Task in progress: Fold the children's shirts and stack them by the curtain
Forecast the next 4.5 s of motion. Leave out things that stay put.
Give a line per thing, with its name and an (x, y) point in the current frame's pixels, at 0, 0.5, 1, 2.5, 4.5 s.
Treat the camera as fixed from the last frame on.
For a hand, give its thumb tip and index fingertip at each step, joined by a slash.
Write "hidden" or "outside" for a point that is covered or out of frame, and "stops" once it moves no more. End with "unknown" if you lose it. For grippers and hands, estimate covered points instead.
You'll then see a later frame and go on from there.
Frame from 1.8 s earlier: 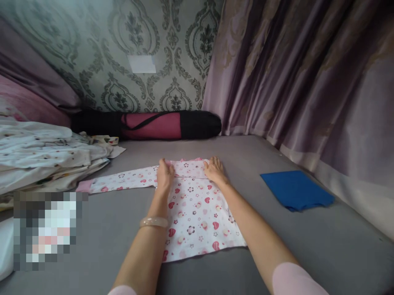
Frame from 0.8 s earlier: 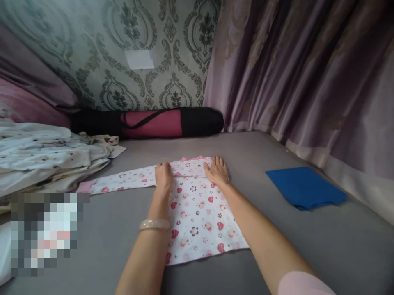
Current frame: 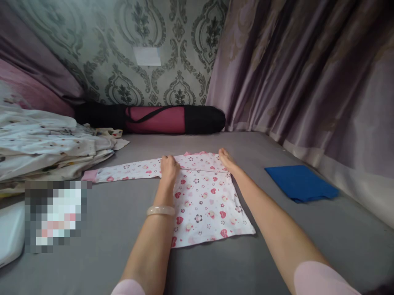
white and pink patterned children's shirt: (203, 197) (199, 197) (202, 196) (202, 196) (190, 198)
left hand: (173, 162)/(173, 160) (176, 160)/(175, 154) (187, 164)/(183, 157) (185, 162)/(181, 160) (100, 165)/(89, 165)
right hand: (220, 150)/(220, 149) (191, 161)/(197, 154) (194, 164)/(198, 156) (226, 206)/(218, 188) (173, 167)/(165, 166)

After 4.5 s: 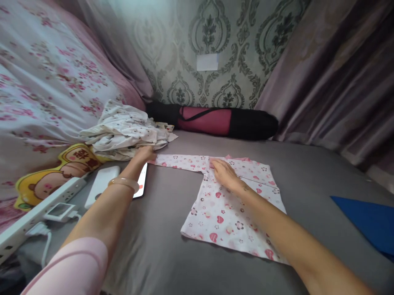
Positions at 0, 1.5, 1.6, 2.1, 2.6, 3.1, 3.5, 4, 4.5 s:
white and pink patterned children's shirt: (233, 202) (244, 204) (254, 208) (245, 206) (239, 204) (244, 208) (240, 208) (244, 207) (244, 207)
left hand: (159, 152)/(154, 150) (194, 128)/(190, 123) (215, 129)/(211, 125) (225, 143)/(224, 143) (209, 162)/(211, 155) (222, 167)/(216, 158) (220, 166)/(213, 158) (235, 171)/(231, 162) (227, 169)/(225, 162)
right hand: (217, 167)/(209, 165) (228, 152)/(221, 153) (246, 155)/(236, 158) (263, 159)/(253, 161) unknown

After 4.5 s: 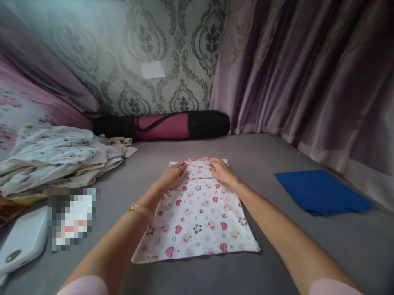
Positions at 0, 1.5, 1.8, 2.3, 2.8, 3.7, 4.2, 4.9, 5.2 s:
white and pink patterned children's shirt: (198, 207) (198, 207) (198, 207) (199, 212) (200, 200) (197, 208) (198, 219) (199, 183) (199, 184)
left hand: (188, 173)/(187, 166) (179, 215)/(181, 196) (156, 240)/(164, 216) (152, 266)/(161, 258) (155, 225)/(157, 224) (135, 253)/(154, 247) (128, 266)/(146, 258) (164, 170)/(167, 168) (167, 170)/(168, 166)
right hand: (211, 168)/(207, 166) (221, 226)/(214, 206) (250, 269)/(233, 238) (259, 254)/(244, 245) (250, 221)/(240, 217) (257, 239)/(236, 238) (268, 256)/(246, 253) (228, 166)/(227, 167) (226, 167)/(228, 170)

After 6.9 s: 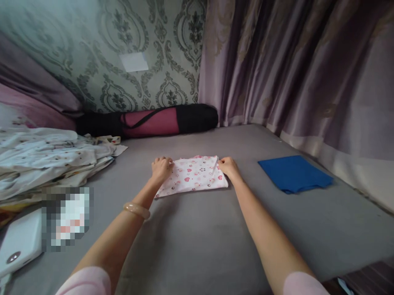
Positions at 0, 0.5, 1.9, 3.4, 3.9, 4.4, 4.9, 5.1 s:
left hand: (172, 164)/(172, 162) (172, 162)/(173, 163) (155, 164)/(154, 168) (186, 178)/(183, 168) (181, 176)/(172, 165) (181, 173)/(174, 162) (179, 176)/(175, 166) (177, 180)/(173, 170)
right hand: (220, 162)/(219, 164) (216, 162)/(216, 163) (218, 159)/(221, 164) (190, 175)/(189, 165) (199, 172)/(199, 163) (205, 163)/(205, 155) (206, 167)/(207, 159) (198, 167)/(199, 157)

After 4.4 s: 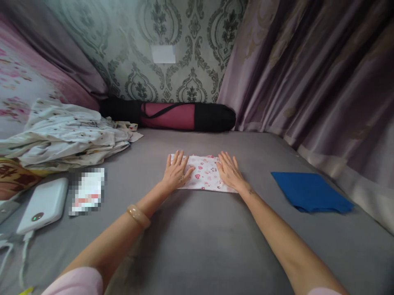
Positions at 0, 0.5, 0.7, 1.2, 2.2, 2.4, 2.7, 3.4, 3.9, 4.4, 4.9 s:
left hand: (192, 169)/(187, 158) (190, 172)/(186, 162) (188, 176)/(184, 166) (185, 177)/(182, 166) (163, 170)/(167, 162) (162, 169)/(166, 162) (162, 168)/(165, 163) (162, 165)/(166, 163) (184, 178)/(185, 168) (188, 169)/(190, 162) (188, 165)/(190, 161)
right hand: (217, 165)/(218, 157) (217, 168)/(219, 160) (210, 167)/(211, 158) (204, 168)/(205, 159) (177, 168)/(180, 158) (176, 166)/(179, 157) (168, 165)/(169, 157) (167, 170)/(168, 161) (186, 172)/(188, 163) (211, 166)/(214, 157) (214, 165)/(214, 158)

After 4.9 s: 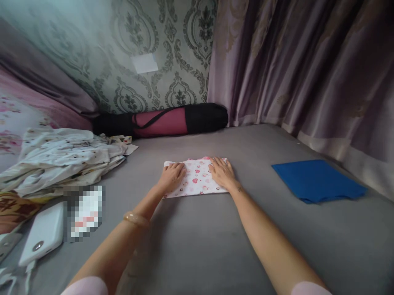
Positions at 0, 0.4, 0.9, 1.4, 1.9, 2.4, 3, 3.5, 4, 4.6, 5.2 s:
white and pink patterned children's shirt: (197, 176) (200, 177) (200, 177) (199, 178) (197, 154) (195, 187) stops
left hand: (184, 171)/(186, 165) (179, 166)/(180, 164) (180, 167)/(180, 164) (162, 169)/(163, 169) (158, 159)/(162, 155) (160, 203)/(172, 197) (185, 186)/(189, 175) (190, 185)/(187, 174) (183, 183)/(178, 173) (174, 186)/(171, 176) (168, 190)/(168, 179)
right hand: (210, 166)/(210, 159) (222, 161)/(220, 157) (224, 161)/(221, 159) (236, 157)/(230, 151) (233, 154)/(231, 148) (229, 187)/(227, 185) (194, 181)/(193, 171) (193, 184)/(191, 172) (205, 178)/(209, 168) (213, 176)/(214, 166) (201, 180)/(203, 169)

